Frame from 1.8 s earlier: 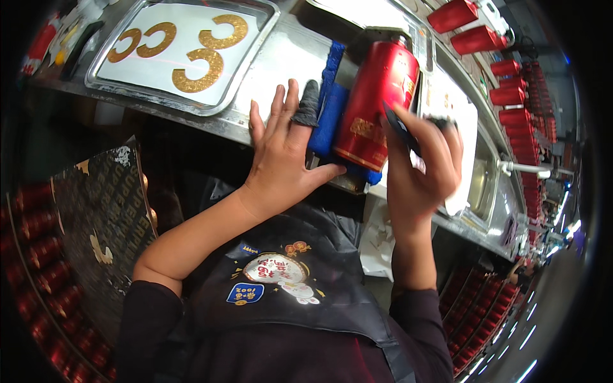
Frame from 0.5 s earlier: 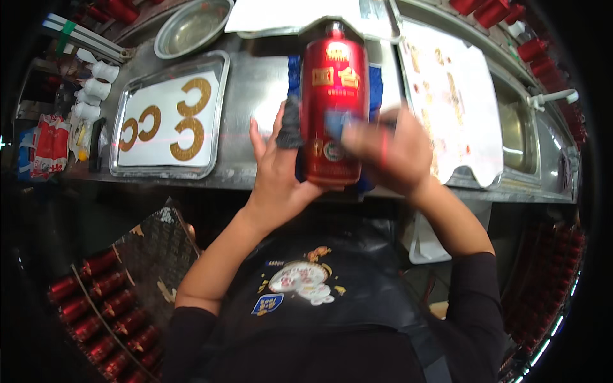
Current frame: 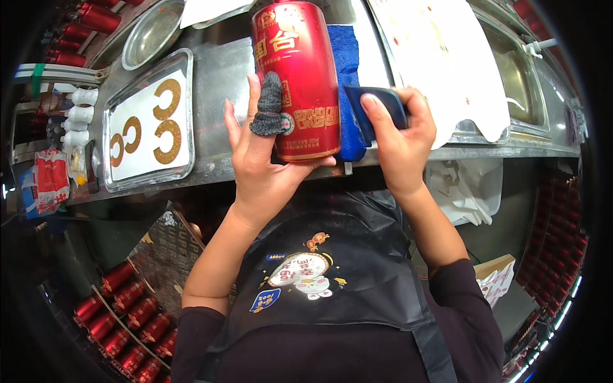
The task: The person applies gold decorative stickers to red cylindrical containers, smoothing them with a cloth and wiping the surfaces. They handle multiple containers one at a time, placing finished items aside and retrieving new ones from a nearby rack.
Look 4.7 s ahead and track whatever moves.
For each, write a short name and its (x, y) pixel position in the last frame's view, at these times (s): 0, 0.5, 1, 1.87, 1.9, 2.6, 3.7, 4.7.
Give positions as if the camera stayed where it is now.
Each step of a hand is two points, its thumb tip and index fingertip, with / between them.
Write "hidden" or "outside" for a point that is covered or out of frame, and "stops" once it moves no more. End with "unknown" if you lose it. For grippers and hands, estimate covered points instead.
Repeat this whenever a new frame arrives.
red bottle with gold lettering: (296, 81) (299, 77) (299, 77) (180, 296) (177, 309) (187, 342) hidden hidden
plain red bottle: hidden hidden hidden hidden hidden hidden outside (130, 70)
dark blue scraper card: (374, 110) (382, 104) (376, 106) hidden hidden hidden hidden (341, 185)
left hand: (331, 161)/(287, 88) (321, 176)/(298, 132) (200, 42)/(217, 49) (131, 300)/(134, 294) (141, 320)/(144, 317) (174, 349)/(178, 355) outside (83, 60)/(93, 55)
right hand: (358, 120)/(367, 115) (374, 99)/(377, 98) (383, 94)/(378, 84) (252, 268)/(183, 249) (243, 267)/(178, 253) (219, 217)/(192, 190) (397, 184)/(409, 140) (307, 137)/(295, 83)

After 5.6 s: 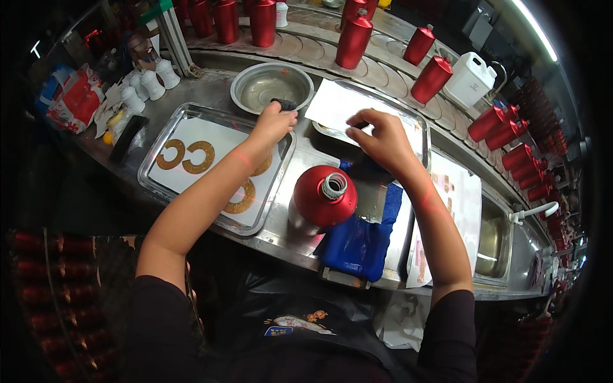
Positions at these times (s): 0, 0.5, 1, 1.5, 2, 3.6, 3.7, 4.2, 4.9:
dark blue scraper card: (352, 181) (343, 138) (382, 120) (536, 244) (474, 335) hidden hidden hidden (451, 246)
translucent white cover sheet: (350, 108) (361, 114) (359, 111) (519, 179) (481, 324) hidden hidden hidden hidden
left hand: (294, 112)/(290, 113) (307, 116)/(302, 116) (302, 119)/(292, 117) (293, 117)/(286, 116) (235, 112)/(245, 109) (338, 113)/(337, 104) (338, 113)/(337, 104) (336, 111)/(337, 102) (481, 182)/(493, 170)
right hand: (348, 134)/(350, 125) (318, 120)/(323, 119) (374, 93)/(376, 97) (556, 224)/(555, 220) (494, 327)/(492, 326) (489, 277)/(494, 270) (489, 278)/(493, 270) (485, 276)/(490, 267) (460, 187)/(449, 180)

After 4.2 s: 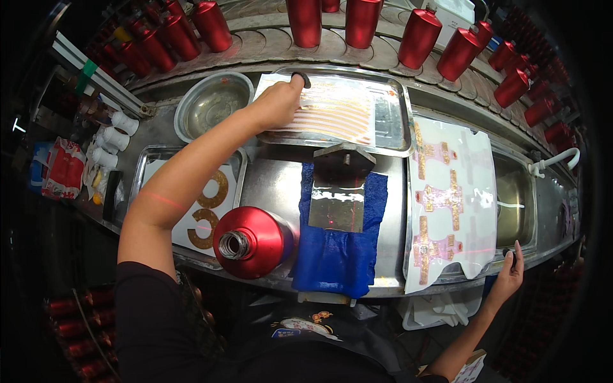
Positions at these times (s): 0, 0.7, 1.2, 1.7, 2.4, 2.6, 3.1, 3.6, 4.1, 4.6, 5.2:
plain red bottle: (253, 242) (253, 242) (253, 242) (253, 242) (256, 235) (258, 234) (268, 229) (262, 235) stops
dark blue scraper card: hidden (445, 275) (476, 321) (476, 303) hidden hidden hidden hidden hidden hidden hidden
thin sticker strip: hidden (467, 209) (500, 299) hidden hidden hidden hidden hidden hidden hidden hidden
gold C-shaped sticker: (148, 199) (148, 199) (148, 199) (148, 199) (148, 199) (148, 199) (148, 199) (148, 199) (152, 194) (159, 182) (162, 178)
left hand: (295, 101)/(293, 90) (486, 187)/(506, 170) (222, 164)/(248, 119) (134, 181)/(139, 167) (287, 261)/(231, 200) (291, 259)/(238, 196) (292, 269)/(248, 190) (163, 193)/(158, 192) (151, 196)/(148, 199) (155, 186)/(151, 183) (154, 188)/(138, 184)
right hand: (511, 254)/(516, 243) (450, 200)/(433, 186) (494, 304)/(497, 304) (487, 292)/(495, 288) (351, 264)/(366, 223) (287, 254)/(295, 201) (308, 249)/(321, 206) (363, 249)/(370, 218) (374, 242)/(378, 215) (379, 246)/(383, 219) (372, 249)/(377, 223)

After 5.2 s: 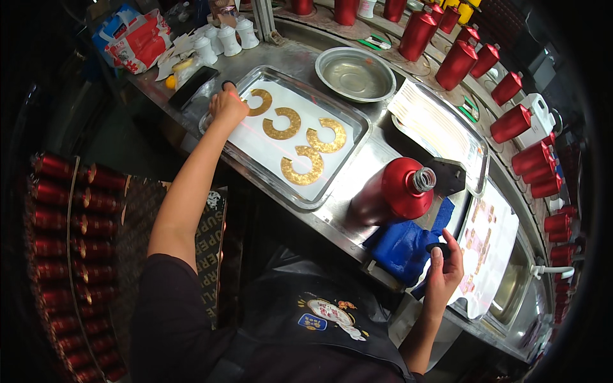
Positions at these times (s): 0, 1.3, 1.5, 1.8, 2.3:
dark blue scraper card: hidden (357, 284) (405, 299) hidden hidden
gold C-shaped sticker: (257, 101) (341, 222) (398, 231) (410, 198) (407, 195)
left hand: (244, 105)/(229, 92) (323, 220)/(316, 168) (371, 226)/(365, 175) (390, 195)/(377, 172) (393, 187)/(384, 150)
right hand: (434, 250)/(443, 232) (364, 233)/(367, 227) (425, 251)/(436, 227) (451, 200)/(453, 163) (420, 198)/(446, 161)

